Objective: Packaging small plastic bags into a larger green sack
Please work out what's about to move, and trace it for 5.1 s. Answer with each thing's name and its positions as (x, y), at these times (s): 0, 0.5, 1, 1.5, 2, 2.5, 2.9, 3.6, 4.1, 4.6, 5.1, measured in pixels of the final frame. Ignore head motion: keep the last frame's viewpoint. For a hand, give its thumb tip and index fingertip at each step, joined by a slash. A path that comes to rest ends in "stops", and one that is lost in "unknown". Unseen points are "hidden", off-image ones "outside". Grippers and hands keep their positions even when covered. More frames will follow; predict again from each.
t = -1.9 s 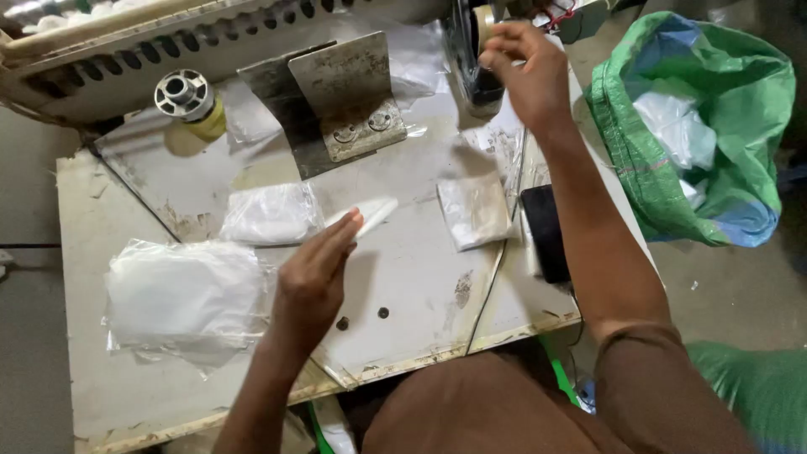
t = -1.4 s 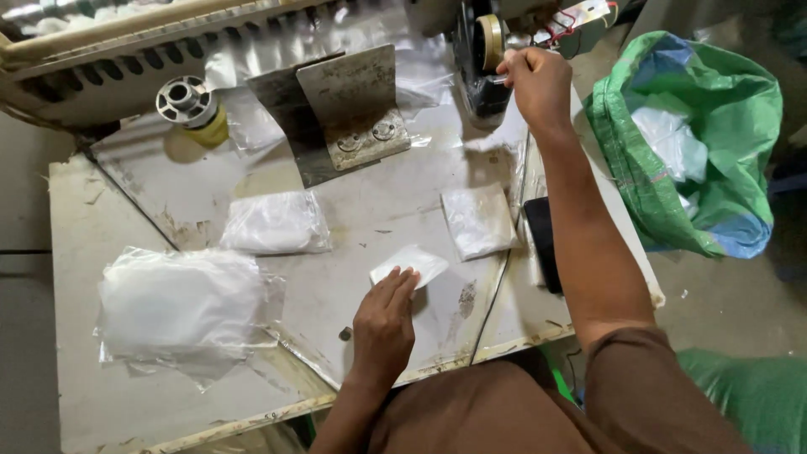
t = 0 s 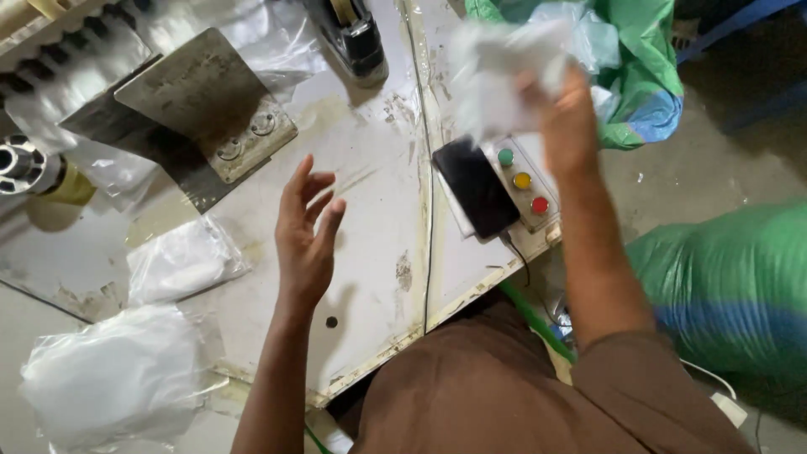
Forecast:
bundle of clear plastic bags: (116, 170) (116, 170) (124, 172) (255, 54) (293, 229) (272, 308) (278, 301) (300, 344) (254, 323) (214, 284) (326, 228)
bundle of clear plastic bags: (280, 48) (280, 48) (262, 30) (393, 33) (467, 175) (383, 206) (395, 210) (393, 279) (376, 204) (370, 195) (370, 195)
left hand: (337, 201)/(310, 161) (321, 252)/(311, 233) (326, 261)/(319, 243) (306, 153)/(334, 137) (300, 245)/(305, 228) (266, 388)/(266, 389) (316, 283)/(263, 247) (316, 286)/(319, 308) (232, 310)/(225, 327) (245, 297)/(234, 294) (241, 297)/(227, 274)
right hand: (519, 75)/(534, 52) (345, 94)/(344, 86) (244, 28)/(252, 30) (380, 49)/(410, 34) (470, 184)/(491, 154) (414, 227)/(465, 132) (371, 248)/(338, 193) (376, 264)/(376, 267) (382, 184)/(389, 182) (319, 212)/(338, 123) (335, 233)/(337, 222)

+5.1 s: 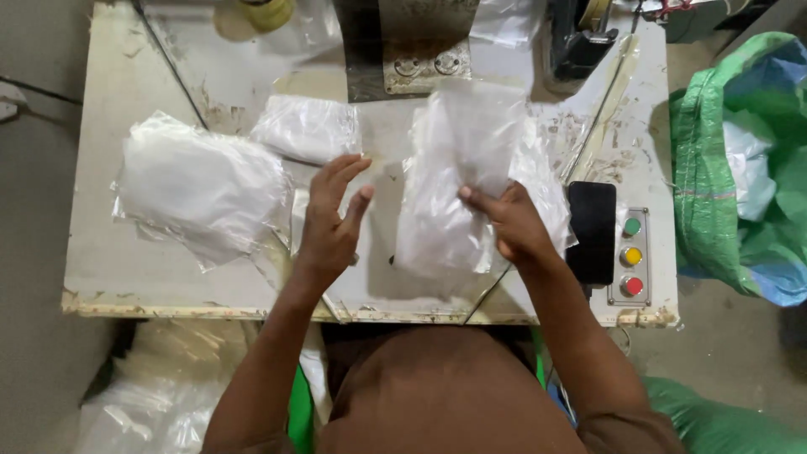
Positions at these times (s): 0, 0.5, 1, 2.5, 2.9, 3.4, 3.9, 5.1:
bundle of clear plastic bags: (456, 183) (426, 212) (439, 358) (438, 232) (429, 203) (434, 188) (411, 220) (409, 247)
single clear plastic bag: hidden hidden hidden hidden (245, 213) (376, 211) (369, 194) hidden
left hand: (370, 187)/(369, 161) (362, 204)/(402, 201) (390, 351)/(409, 343) (335, 212)/(309, 175) (251, 202)/(255, 203) (345, 238)/(366, 228) (408, 212)/(410, 204) (417, 259)/(406, 215)
right hand: (460, 192)/(465, 184) (430, 213)/(439, 210) (459, 360)/(431, 335) (441, 236)/(442, 224) (423, 223)/(431, 205) (435, 211)/(441, 200) (402, 230)/(407, 218) (405, 285)/(406, 233)

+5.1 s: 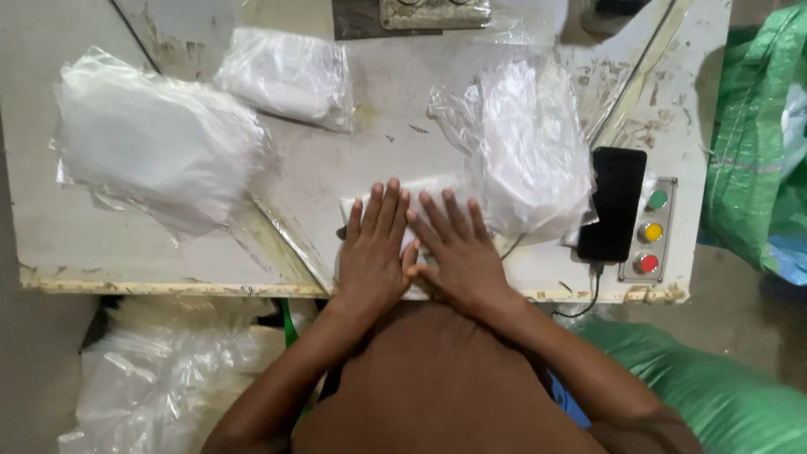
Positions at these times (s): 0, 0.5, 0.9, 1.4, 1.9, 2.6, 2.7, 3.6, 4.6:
bundle of clear plastic bags: (410, 227) (417, 239) (429, 276) (432, 276) (427, 237) (419, 197) (423, 196) (457, 234) (464, 249)
left hand: (419, 241)/(408, 193) (415, 233)/(381, 184) (418, 255)/(415, 250) (425, 248)/(420, 253) (406, 220)/(415, 228) (411, 236)/(421, 220) (415, 233)/(428, 219) (432, 236)/(435, 195) (486, 140)/(476, 137)
right hand: (405, 269)/(407, 212) (428, 232)/(427, 197) (427, 243)/(418, 239) (435, 247)/(443, 255) (485, 182)/(473, 133) outside (634, 40)/(613, 55) (478, 237)/(482, 226) (511, 152)/(531, 138)

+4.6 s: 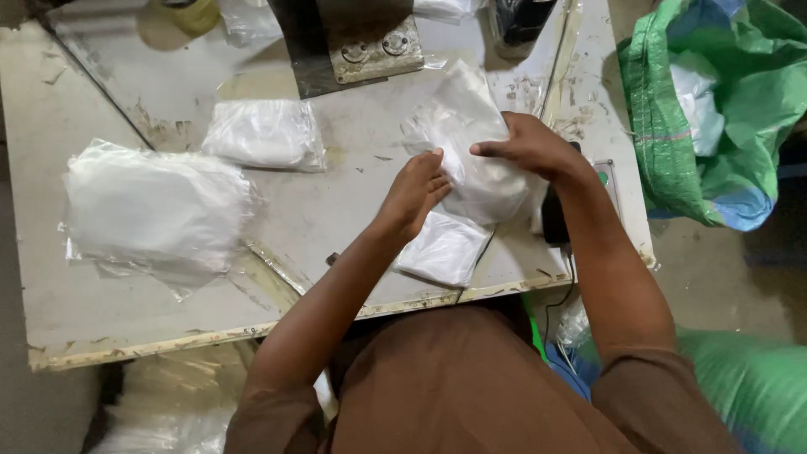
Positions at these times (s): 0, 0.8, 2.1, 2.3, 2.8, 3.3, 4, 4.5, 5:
bundle of clear plastic bags: (473, 145) (423, 168) (399, 318) (376, 278) (373, 236) (421, 178) (414, 190) (382, 232) (405, 219)
single clear plastic bag: hidden hidden hidden hidden hidden (186, 223) (386, 185) (381, 234) hidden
left hand: (438, 150)/(433, 154) (340, 166)/(386, 176) (402, 329)/(389, 305) (373, 269)/(356, 275) (349, 234)/(325, 199) (192, 231)/(193, 232) (399, 241)/(402, 207) (457, 280)/(476, 257) (420, 243)/(388, 194)
right hand: (460, 155)/(476, 143) (421, 161)/(420, 152) (419, 283)/(397, 304) (394, 286)/(398, 277) (388, 248)/(390, 224) (430, 196)/(423, 170) (421, 199)/(409, 183) (426, 252)/(419, 245) (458, 177)/(451, 160)

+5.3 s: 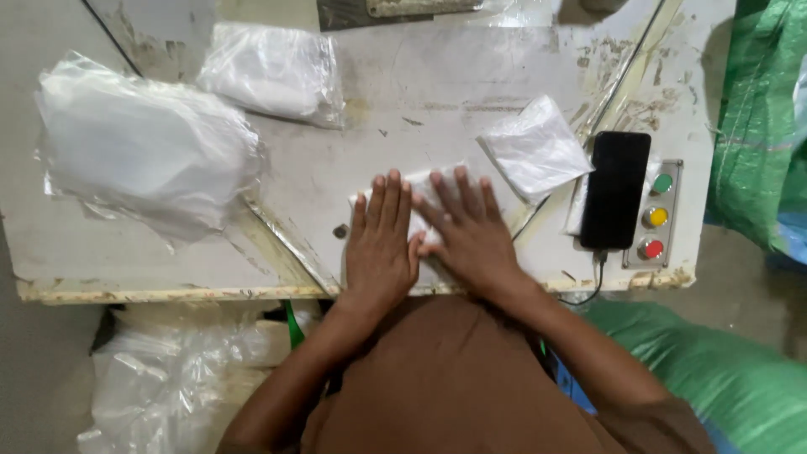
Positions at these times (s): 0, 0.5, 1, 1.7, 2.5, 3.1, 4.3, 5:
bundle of clear plastic bags: (419, 212) (426, 218) (427, 265) (397, 132) (465, 186) (535, 136) (544, 143) (544, 143)
folded packet of plastic bags: (272, 73) (272, 73) (272, 73) (272, 73) (272, 73) (272, 73) (439, 261) (446, 267)
left hand: (424, 232)/(409, 184) (425, 223)/(409, 180) (425, 262)/(424, 233) (384, 186)/(420, 171) (487, 241)/(492, 230) (360, 150)/(363, 84) (431, 242)/(425, 242) (447, 244)/(447, 234)
right hand: (413, 249)/(410, 195) (441, 218)/(436, 184) (448, 249)/(440, 240) outside (521, 176)/(515, 153) (547, 151)/(586, 110) (450, 242)/(449, 240) (468, 241)/(474, 240)

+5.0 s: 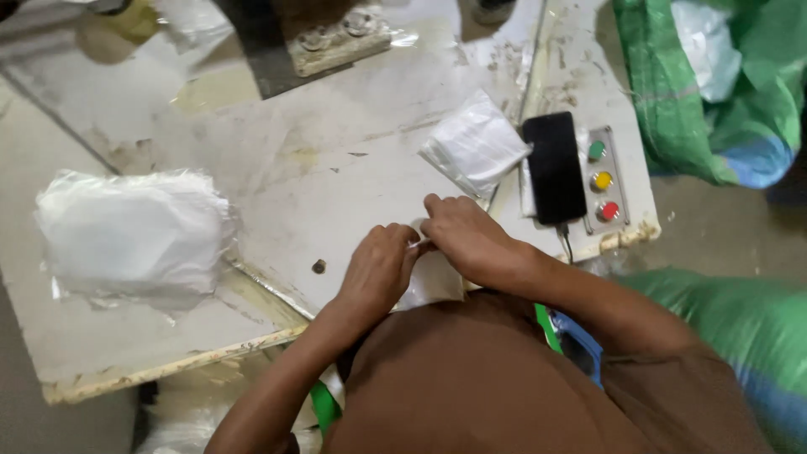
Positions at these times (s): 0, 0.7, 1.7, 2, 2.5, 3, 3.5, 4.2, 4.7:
bundle of clear plastic bags: (469, 151) (469, 151) (469, 151) (469, 151) (469, 151) (465, 152) (617, 112) hidden hidden
bundle of clear plastic bags: (478, 143) (478, 143) (478, 143) (478, 143) (478, 143) (466, 144) (617, 108) hidden hidden
folded packet of plastic bags: (429, 275) (421, 198) (402, 204) (405, 200) (461, 234) (465, 138) (648, 94) hidden hidden
open green woven sack: (709, 82) (709, 82) (709, 82) (709, 82) (709, 82) (709, 82) (709, 82) (709, 60) (721, 70)
left hand: (414, 250)/(413, 242) (405, 190)/(409, 187) (403, 233)/(410, 232) (430, 227)/(433, 222) (438, 234)/(459, 227) (462, 170)/(436, 155) (605, 129)/(590, 71) outside outside/(699, 3)
right hand: (432, 242)/(436, 240) (613, 222)/(618, 217) outside/(519, 6) (434, 186)/(434, 168) (459, 234)/(499, 192) (466, 128)/(484, 105) (636, 114)/(646, 101) (643, 31)/outside (604, 80)/(633, 44)

